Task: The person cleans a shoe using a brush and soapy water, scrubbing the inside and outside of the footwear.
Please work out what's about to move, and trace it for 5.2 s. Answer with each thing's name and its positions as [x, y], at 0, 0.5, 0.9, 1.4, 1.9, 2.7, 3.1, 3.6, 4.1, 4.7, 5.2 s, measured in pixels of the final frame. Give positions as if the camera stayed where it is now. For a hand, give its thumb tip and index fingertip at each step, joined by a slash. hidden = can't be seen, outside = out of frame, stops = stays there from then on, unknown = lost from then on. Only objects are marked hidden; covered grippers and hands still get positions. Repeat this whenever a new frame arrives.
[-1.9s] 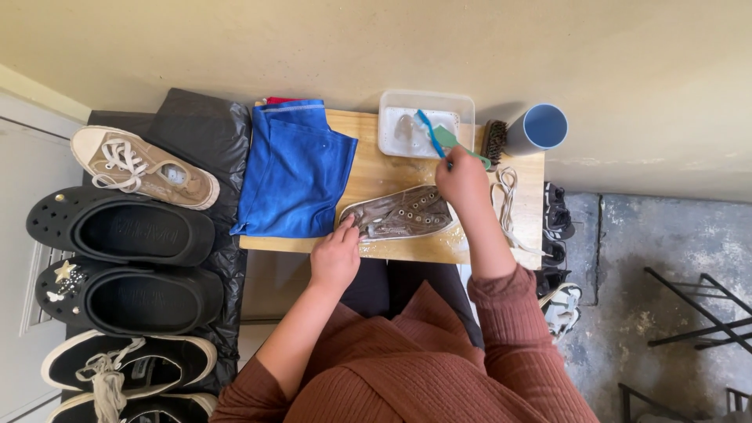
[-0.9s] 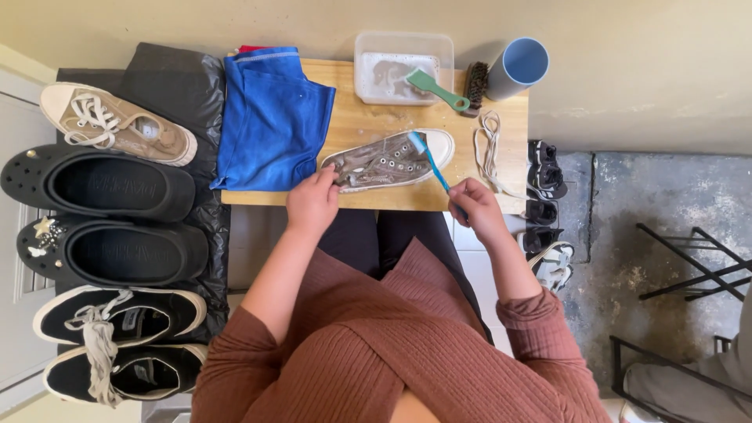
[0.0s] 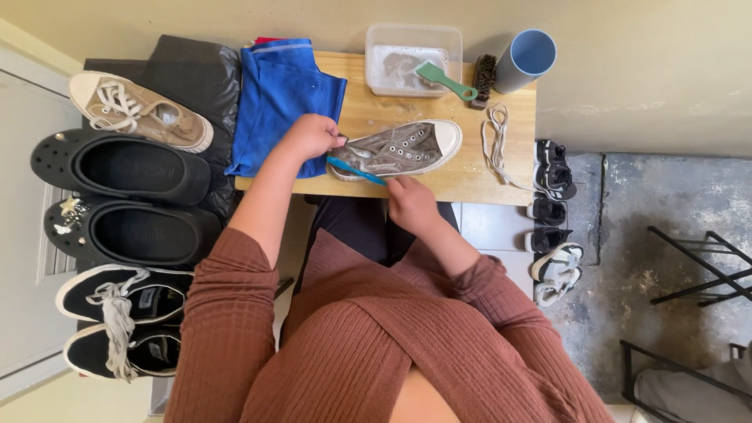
blue toothbrush: [358, 173] [374, 186] [382, 178] [398, 172] [393, 165] [446, 178] [422, 183] [457, 177] [442, 172] [439, 170] [418, 178]
right hand: [390, 191]/[391, 191] [409, 200]/[409, 203] [420, 192]/[417, 190] [437, 179]/[435, 179] [426, 177]/[428, 178] [474, 199]/[475, 198] [445, 207]/[450, 208] [482, 205]/[481, 205] [461, 202]/[463, 207] [458, 201]/[460, 203] [442, 203]/[444, 210]

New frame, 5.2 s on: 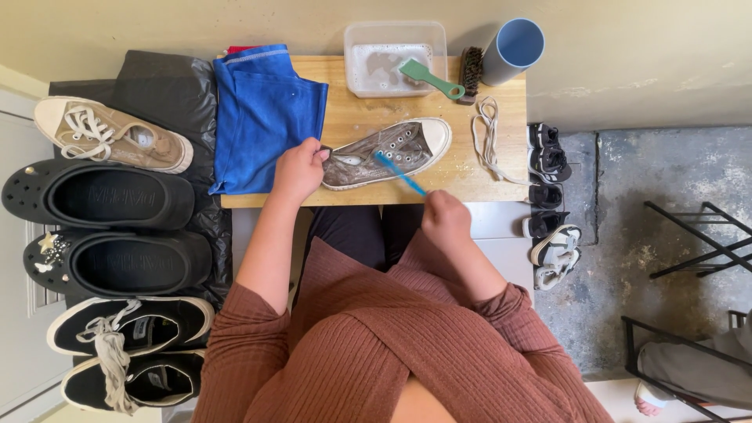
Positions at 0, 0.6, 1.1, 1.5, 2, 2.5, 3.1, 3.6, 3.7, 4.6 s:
blue toothbrush: [403, 176] [414, 169] [406, 171] [402, 174] [396, 174] [393, 167] [412, 170] [402, 173] [418, 146] [383, 85]
unlaced brown canvas sneaker: [385, 154] [386, 155] [386, 156] [386, 155] [385, 155] [386, 152] [385, 150] [384, 144] [382, 141] [379, 132]
left hand: [326, 153]/[320, 153] [325, 155]/[319, 155] [325, 155]/[318, 155] [325, 155]/[318, 155] [324, 154]/[319, 155] [326, 152]/[319, 153] [326, 151]/[321, 150] [331, 169]/[328, 152] [326, 166]/[328, 161] [331, 165]/[335, 159]
right hand: [429, 200]/[431, 207] [431, 194]/[436, 200] [425, 197]/[429, 202] [421, 197]/[425, 205] [417, 198]/[420, 204] [413, 197]/[418, 199] [431, 199]/[436, 204] [420, 200]/[424, 204] [436, 174]/[440, 181] [404, 118]/[408, 120]

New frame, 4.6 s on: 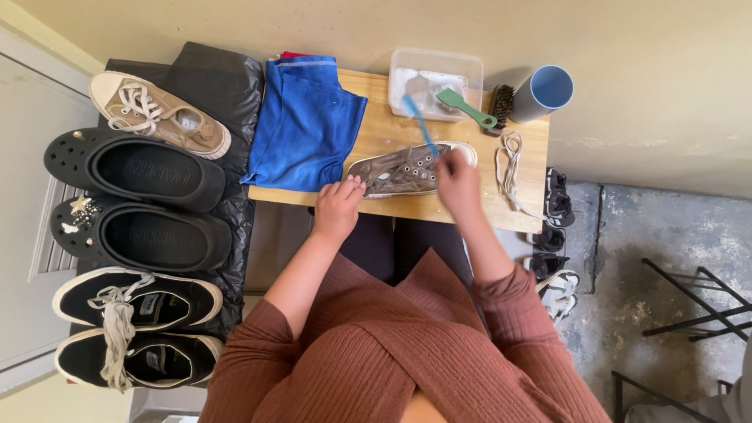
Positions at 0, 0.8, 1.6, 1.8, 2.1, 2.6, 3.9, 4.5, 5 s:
blue toothbrush: [422, 127] [378, 185] [416, 169] [432, 168] [452, 167] [444, 181] [429, 169] [389, 165] [465, 145]
unlaced brown canvas sneaker: [410, 169] [416, 169] [409, 170] [411, 169] [411, 169] [412, 167] [415, 159] [416, 152] [418, 149]
left hand: [360, 193]/[364, 188] [360, 194]/[366, 188] [360, 197]/[364, 188] [361, 197]/[364, 189] [360, 197]/[362, 190] [361, 192]/[361, 190] [363, 188]/[367, 178] [368, 184]/[370, 172] [370, 183]/[371, 172]
right hand: [437, 160]/[440, 162] [401, 217]/[402, 221] [433, 203]/[435, 206] [442, 202]/[443, 206] [460, 202]/[461, 207] [457, 210]/[461, 217] [443, 201]/[443, 207] [413, 191]/[415, 193] [472, 182]/[476, 185]

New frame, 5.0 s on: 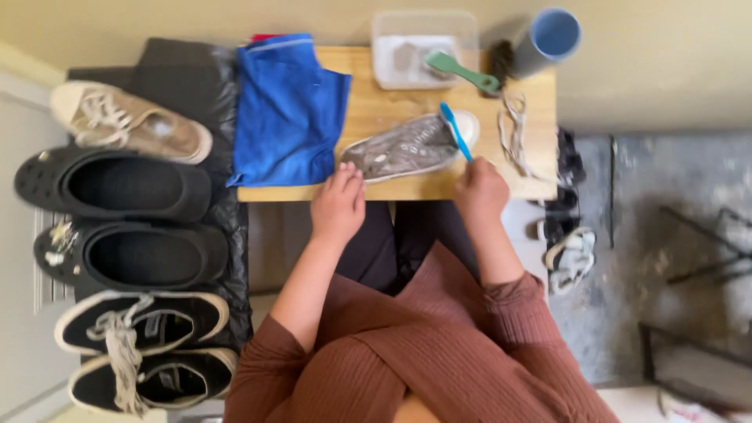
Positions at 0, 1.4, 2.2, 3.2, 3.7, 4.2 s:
blue toothbrush: [457, 134] [429, 194] [414, 206] [383, 204] [389, 196] [402, 201]
unlaced brown canvas sneaker: [408, 146] [414, 164] [419, 167] stops
left hand: [362, 187]/[361, 175] [363, 187]/[359, 176] [354, 166]/[351, 167] stops
right hand: [468, 172]/[473, 175] [441, 227]/[448, 234] [435, 234]/[438, 247] [422, 221]/[416, 221] [428, 212]/[423, 212] [441, 214]/[439, 216]

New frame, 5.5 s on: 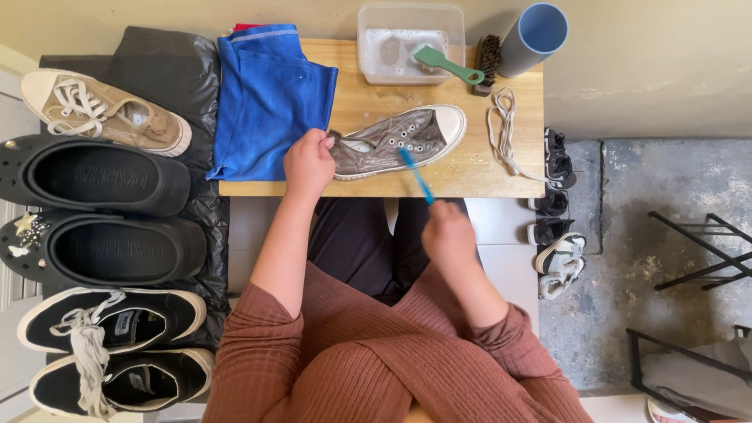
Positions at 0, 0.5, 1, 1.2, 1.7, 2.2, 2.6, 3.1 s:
blue toothbrush: [417, 176] [446, 166] [388, 151] [368, 153] [358, 155] [356, 167] [393, 151] [429, 134]
left hand: [330, 138]/[325, 141] [330, 139]/[324, 142] [335, 168]/[343, 166] [338, 166]/[345, 163] [332, 163]/[340, 163] [334, 164]/[341, 165] [336, 162]/[339, 165] [341, 162]/[342, 168]
right hand: [435, 218]/[435, 219] [462, 202]/[465, 208] [410, 187]/[414, 186] [389, 195]/[392, 194] [390, 189]/[393, 184] [386, 203]/[389, 205] [414, 188]/[417, 190] [437, 175]/[439, 178]

